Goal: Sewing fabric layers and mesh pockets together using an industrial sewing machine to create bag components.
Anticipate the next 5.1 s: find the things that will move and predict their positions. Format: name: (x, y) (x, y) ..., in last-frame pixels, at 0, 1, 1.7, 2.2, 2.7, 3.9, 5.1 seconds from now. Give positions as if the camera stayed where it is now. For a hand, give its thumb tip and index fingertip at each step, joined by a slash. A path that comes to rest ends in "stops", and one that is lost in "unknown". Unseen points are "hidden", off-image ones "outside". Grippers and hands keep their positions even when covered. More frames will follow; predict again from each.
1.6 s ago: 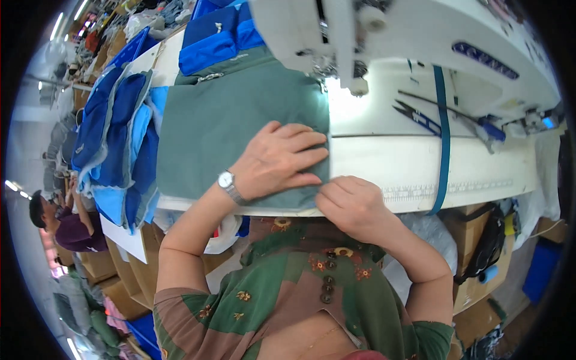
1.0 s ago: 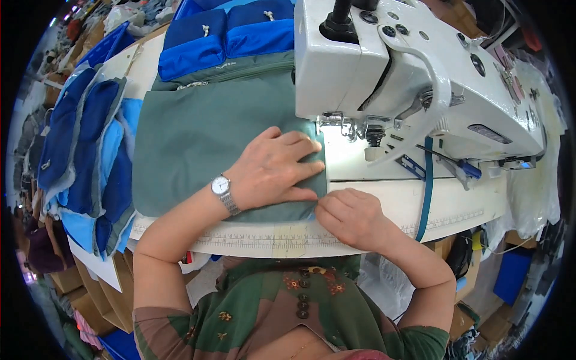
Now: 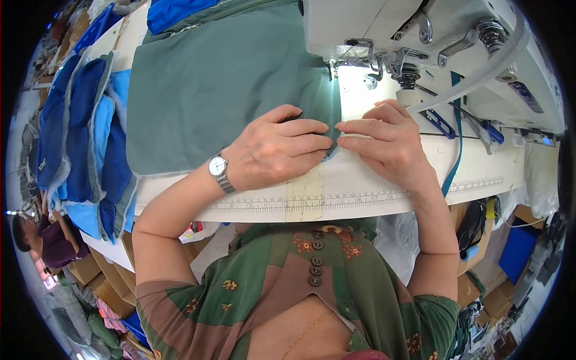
green fabric bag panel with blue mesh pockets: (225, 58) (228, 22) (220, 20) (219, 21) (211, 26) (194, 53) (193, 71)
left hand: (309, 156)/(317, 155) (307, 105)/(315, 99) (118, 111)/(103, 90) (191, 116)/(221, 90) (171, 127)/(204, 105) (302, 111)/(317, 97) (317, 100)/(322, 88)
right hand: (357, 147)/(346, 140) (363, 106)/(347, 89) (387, 93)/(377, 85) (371, 90)/(360, 80) (372, 100)/(356, 82) (346, 116)/(334, 103) (364, 93)/(367, 96)

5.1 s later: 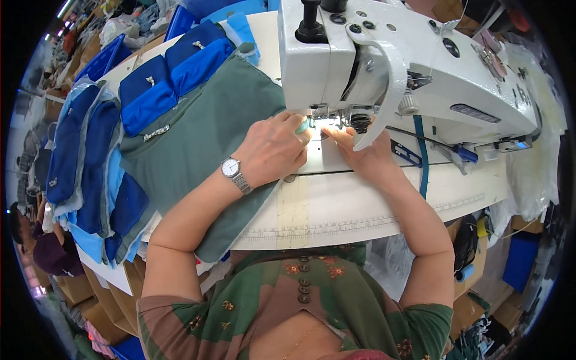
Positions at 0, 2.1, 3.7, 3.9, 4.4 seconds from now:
green fabric bag panel with blue mesh pockets: (196, 121) (169, 149) (186, 179) (184, 176) (185, 170)
left hand: (300, 149)/(304, 138) (87, 153)/(90, 108) (265, 225)/(276, 211) (253, 206)/(273, 193) (262, 205)/(269, 197)
right hand: (340, 139)/(343, 141) (328, 121)/(327, 121) (346, 109)/(349, 105) (333, 116)/(350, 116) (337, 138)/(339, 114)

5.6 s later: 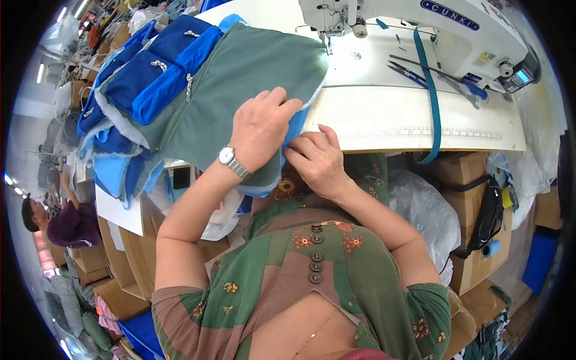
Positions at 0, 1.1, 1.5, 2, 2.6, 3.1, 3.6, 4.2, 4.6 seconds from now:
green fabric bag panel with blue mesh pockets: (220, 94) (215, 96) (215, 96) (216, 97) (218, 96) (228, 103) (234, 107) (237, 90) (240, 75)
left hand: (282, 114)/(294, 104) (278, 115)/(291, 98) (276, 115)/(291, 101) (289, 129)/(301, 118) (284, 147)/(283, 134) (315, 109)/(327, 87) (319, 125)/(328, 100) (326, 97)/(330, 79) (316, 94)/(323, 78)
right hand: (295, 158)/(293, 151) (311, 131)/(312, 125) (308, 139)/(307, 133) (308, 149)/(310, 146) (304, 147)/(306, 142) (329, 146)/(330, 141) (338, 153)/(332, 144) (350, 115)/(347, 107) (345, 92)/(344, 89)

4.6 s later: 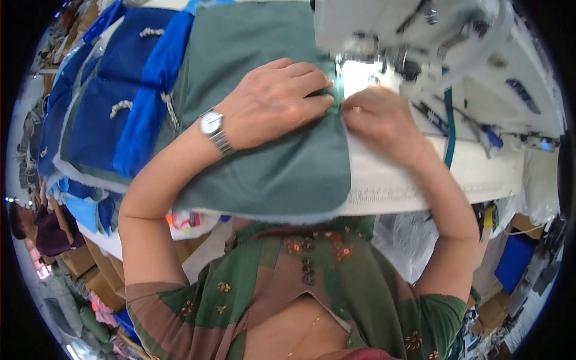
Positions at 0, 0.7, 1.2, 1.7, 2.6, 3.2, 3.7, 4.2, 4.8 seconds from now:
green fabric bag panel with blue mesh pockets: (212, 94) (219, 127) (218, 128) (219, 127) (200, 102) (197, 94) (199, 101) (216, 115) (225, 117)
left hand: (314, 127)/(326, 107) (294, 184)/(315, 178) (305, 193)/(318, 189) (303, 197)/(319, 195) (311, 188)/(319, 184) (319, 189)/(318, 188) (327, 195)/(323, 194) (304, 193)/(316, 183) (304, 178)/(317, 165)
right hand: (350, 123)/(349, 121) (345, 176)/(340, 165) (340, 183)/(335, 176) (340, 192)/(336, 187) (341, 194)/(340, 191) (348, 187)/(347, 184) (347, 185)/(348, 185) (332, 192)/(337, 190) (324, 203)/(326, 197)

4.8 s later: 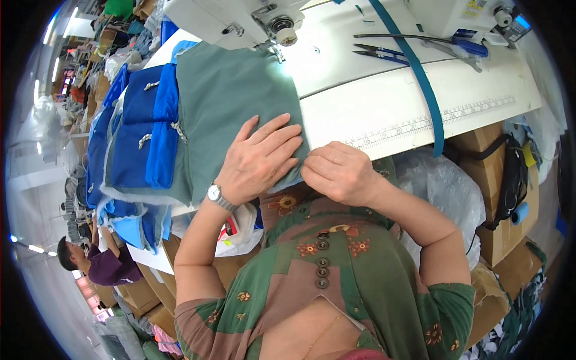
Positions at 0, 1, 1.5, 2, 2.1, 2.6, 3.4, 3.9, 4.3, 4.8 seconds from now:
green fabric bag panel with blue mesh pockets: (207, 126) (203, 108) (200, 87) (199, 90) (198, 90) (193, 82) (190, 84) (196, 82) (187, 117) (179, 105)
left hand: (291, 159)/(295, 143) (295, 167)/(306, 139) (288, 128)/(293, 105) (284, 127)/(291, 117) (283, 123)/(289, 112) (279, 91)/(283, 83) (275, 103)/(281, 81) (173, 148)/(178, 114) (163, 172)/(165, 157) (271, 104)/(282, 79)
right hand: (315, 177)/(312, 170) (329, 155)/(320, 145) (318, 109)/(312, 104) (323, 117)/(311, 111) (322, 114)/(309, 106) (315, 79)/(312, 74) (332, 71)/(330, 67) (332, 55)/(329, 47) (324, 54)/(327, 53) (333, 82)/(334, 72)

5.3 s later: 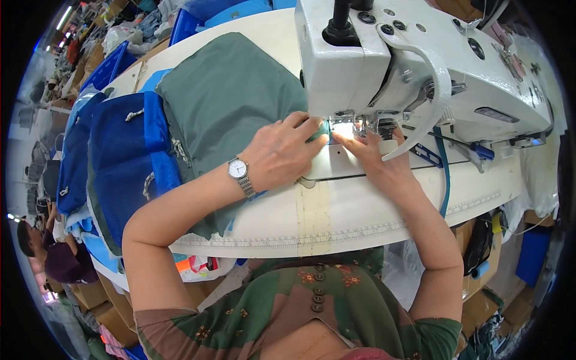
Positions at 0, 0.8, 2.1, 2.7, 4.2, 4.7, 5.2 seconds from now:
green fabric bag panel with blue mesh pockets: (200, 135) (206, 139) (201, 141) (197, 138) (218, 191) (241, 204) (238, 198)
left hand: (302, 155)/(325, 139) (272, 155)/(288, 138) (274, 171)/(274, 167) (274, 158)/(283, 148) (319, 168)/(319, 160) (316, 159)/(322, 145) (312, 251)/(321, 235)
right hand: (361, 150)/(339, 137) (368, 116)/(363, 120) (308, 162)/(308, 162) (299, 185)/(302, 180) (343, 183)/(340, 178) (348, 156)/(339, 150) (364, 221)/(370, 218)

